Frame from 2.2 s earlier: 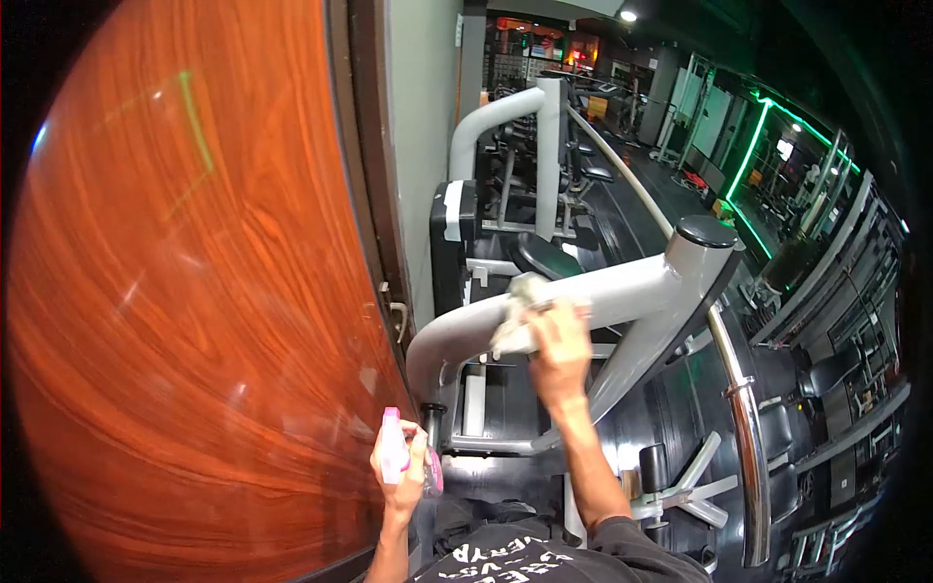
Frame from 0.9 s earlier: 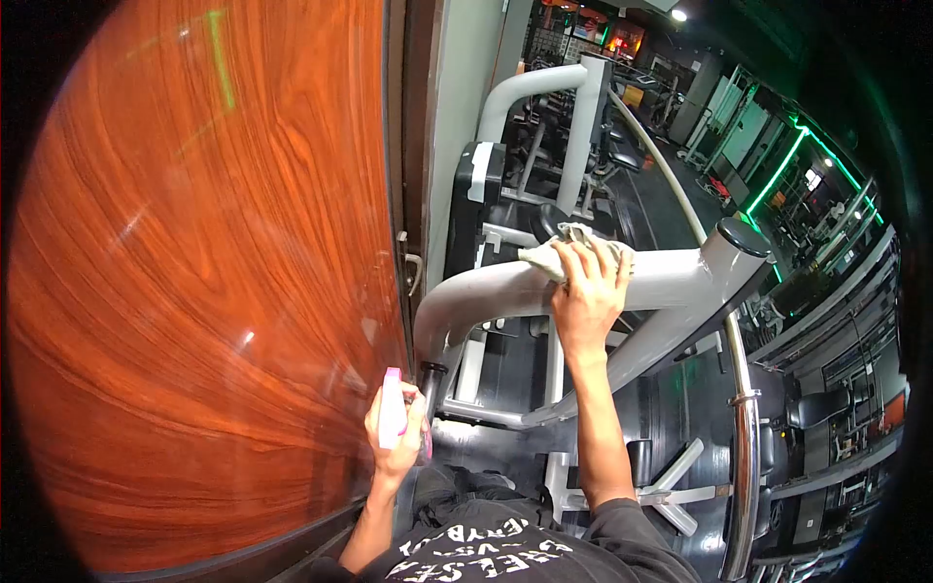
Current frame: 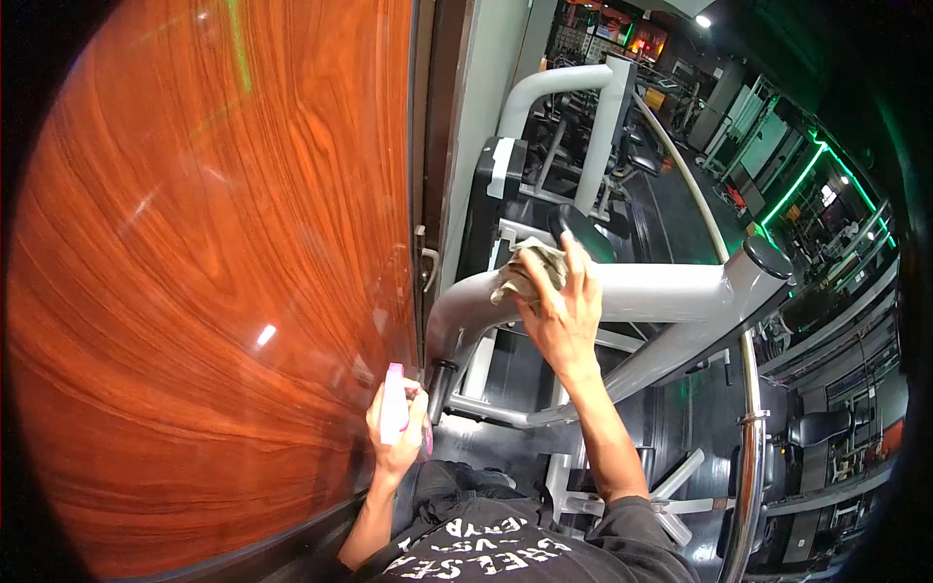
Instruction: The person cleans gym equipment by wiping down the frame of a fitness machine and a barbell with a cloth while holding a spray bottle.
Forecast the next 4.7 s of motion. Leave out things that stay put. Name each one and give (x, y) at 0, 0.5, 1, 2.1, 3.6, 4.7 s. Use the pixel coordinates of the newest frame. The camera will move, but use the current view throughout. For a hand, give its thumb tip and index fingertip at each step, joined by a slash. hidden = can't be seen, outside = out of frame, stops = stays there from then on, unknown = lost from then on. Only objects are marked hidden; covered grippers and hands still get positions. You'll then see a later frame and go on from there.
beige cleaning cloth: (531, 273) (487, 273) (426, 305) (437, 319) (483, 340) (508, 334)
right hand: (522, 295)/(527, 250) (485, 301)/(477, 274) (427, 334)/(421, 308) (447, 343)/(438, 331) (475, 346)/(485, 338) (495, 330)/(509, 330)

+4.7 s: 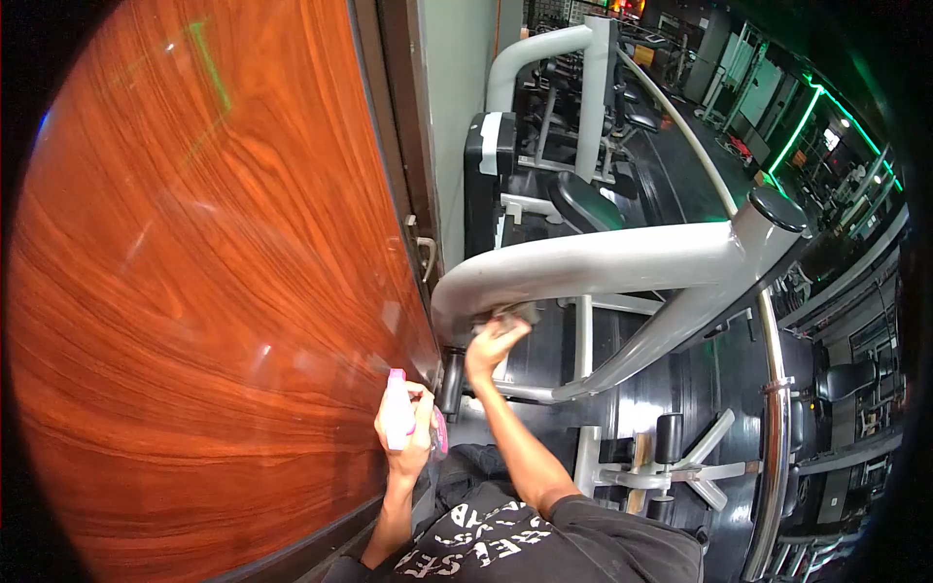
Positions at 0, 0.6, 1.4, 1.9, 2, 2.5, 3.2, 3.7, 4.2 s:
beige cleaning cloth: (512, 316) (488, 329) (484, 323) (450, 350) (443, 355) (490, 261) (422, 359) (765, 269) (545, 235)
pink-topped spray bottle: (407, 415) (399, 413) (404, 415) (397, 415) (397, 414) (401, 417) (402, 419) (488, 448) (485, 424)
left hand: (426, 390)/(421, 387) (417, 389)/(411, 385) (417, 394)/(413, 389) (416, 392)/(408, 387) (414, 390)/(407, 386) (417, 393)/(412, 389) (419, 393)/(414, 392) (518, 434)/(513, 426) (517, 403)/(512, 393)
right hand: (498, 314)/(513, 312) (479, 345)/(474, 330) (469, 336)/(479, 333) (450, 367)/(444, 360) (448, 372)/(439, 366) (469, 293)/(470, 288) (436, 355)/(419, 347) (731, 279)/(764, 266) (524, 264)/(522, 250)

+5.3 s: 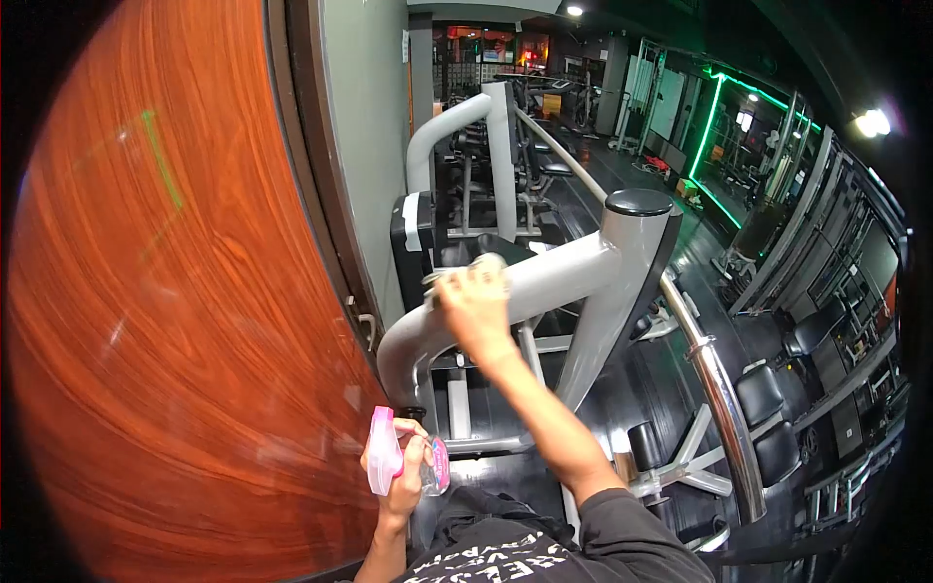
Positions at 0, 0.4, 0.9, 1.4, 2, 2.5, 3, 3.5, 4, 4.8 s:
beige cleaning cloth: (469, 275) (406, 292) (633, 182) (575, 243) (677, 181) (669, 290) (676, 203) (672, 225) (616, 370) (616, 425)
pink-topped spray bottle: (398, 456) (404, 460) (424, 464) (436, 475) (448, 477) (506, 449) (528, 440) (537, 431) (565, 428) (575, 419)
left hand: (418, 431)/(415, 426) (424, 436)/(420, 429) (447, 445)/(442, 436) (462, 454)/(457, 446) (469, 460)/(463, 450) (529, 438)/(525, 426) (553, 432)/(548, 419) (557, 423)/(559, 410) (590, 435)/(581, 403) (600, 414)/(597, 403)
right hand: (448, 291)/(449, 281) (435, 291)/(417, 275) (637, 186)/(640, 170) (562, 255)/(559, 240) (663, 204)/(669, 183) (676, 294)/(677, 282) (677, 212)/(685, 202) (665, 246)/(674, 219) (631, 364)/(624, 359) (645, 417)/(626, 397)

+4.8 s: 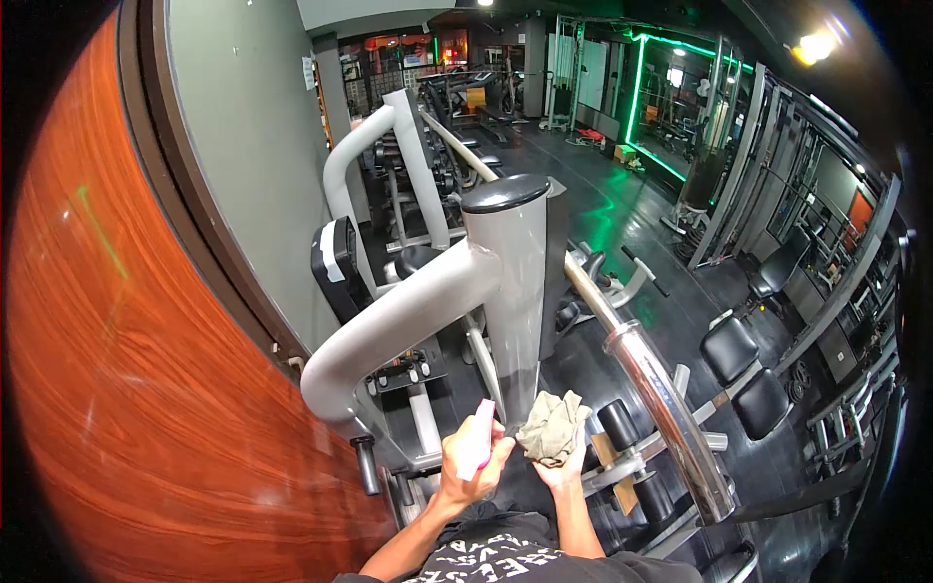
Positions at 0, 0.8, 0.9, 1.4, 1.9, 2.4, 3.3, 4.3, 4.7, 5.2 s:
beige cleaning cloth: (553, 427) (572, 235) (534, 208) (549, 328) (520, 254) (556, 300) (541, 373) (532, 356) (516, 236) (532, 322)
pink-topped spray bottle: (477, 442) (492, 453) (488, 453) (473, 449) (431, 464) (453, 458) (461, 474) (431, 502) (459, 504) (451, 474)
left hand: (505, 432)/(498, 421) (517, 449)/(511, 436) (513, 450)/(508, 436) (503, 444)/(495, 427) (451, 447)/(445, 438) (477, 445)/(472, 434) (483, 466)/(482, 452) (461, 497)/(455, 483) (490, 505)/(487, 488) (478, 461)/(470, 448)
right hand: (584, 413)/(558, 395) (554, 264)/(574, 227) (535, 237)/(540, 193) (541, 341)/(550, 316) (521, 277)/(522, 245) (549, 318)/(565, 289) (543, 375)/(549, 367) (535, 358)/(544, 341) (524, 270)/(515, 226) (527, 339)/(535, 312)

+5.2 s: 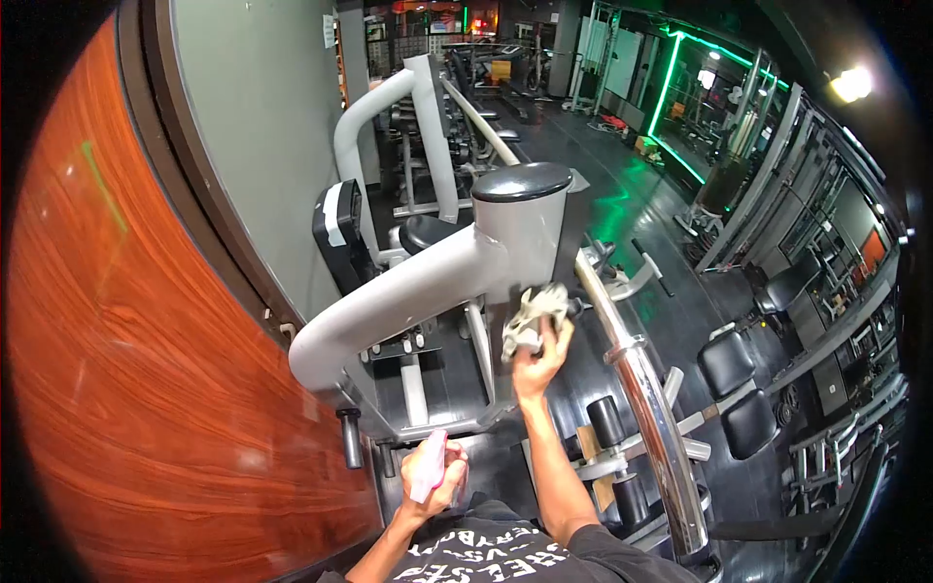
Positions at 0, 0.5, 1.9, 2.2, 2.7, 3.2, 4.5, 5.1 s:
beige cleaning cloth: (534, 318) (492, 346) (463, 310) (518, 263) (574, 209) (527, 343) (575, 306) (542, 364)
pink-topped spray bottle: (432, 468) (392, 455) (338, 456) (364, 452) (390, 451) stops
left hand: (460, 458)/(454, 443) (416, 442)/(409, 430) (357, 441)/(351, 426) (387, 442)/(382, 426) (413, 448)/(412, 428) stops
right hand: (526, 335)/(538, 308) (489, 360)/(492, 338) (447, 322)/(458, 305) (509, 288)/(519, 255) (551, 226)/(570, 198) (523, 354)/(533, 337) (560, 313)/(579, 295) (536, 353)/(541, 351)

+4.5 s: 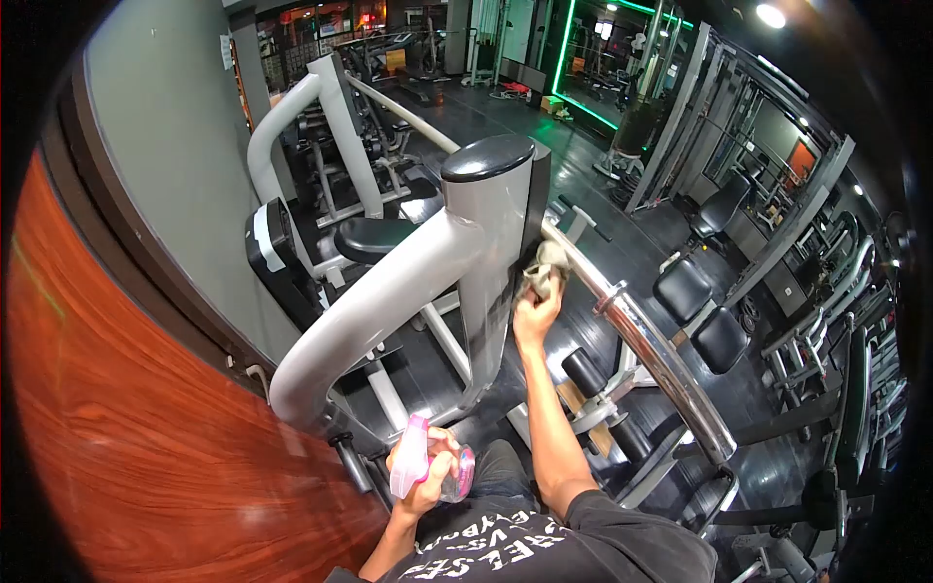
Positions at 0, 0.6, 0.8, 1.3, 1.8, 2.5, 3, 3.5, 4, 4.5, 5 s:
beige cleaning cloth: (545, 270) (518, 335) (515, 323) (539, 237) (501, 328) (450, 343) (480, 314) (478, 278) (503, 291) (502, 340) (516, 251)
pink-topped spray bottle: (423, 461) (419, 459) (412, 456) (414, 453) (416, 451) (379, 458) (373, 456) (379, 451) (384, 456) (383, 456) (403, 449)
left hand: (446, 451)/(439, 431) (444, 448)/(437, 428) (433, 443)/(427, 427) (436, 440)/(430, 423) (435, 435)/(428, 420) (395, 442)/(387, 424) (391, 440)/(382, 424) (397, 435)/(390, 418) (401, 441)/(393, 424) (402, 440)/(393, 422) (422, 433)/(415, 416)
right hand: (532, 280)/(547, 259) (509, 326)/(512, 323) (498, 322)/(505, 326) (522, 255)/(541, 218) (491, 337)/(501, 316) (460, 341)/(459, 318) (489, 298)/(477, 280) (466, 282)/(484, 254) (479, 301)/(489, 284) (494, 346)/(505, 333) (492, 264)/(518, 237)

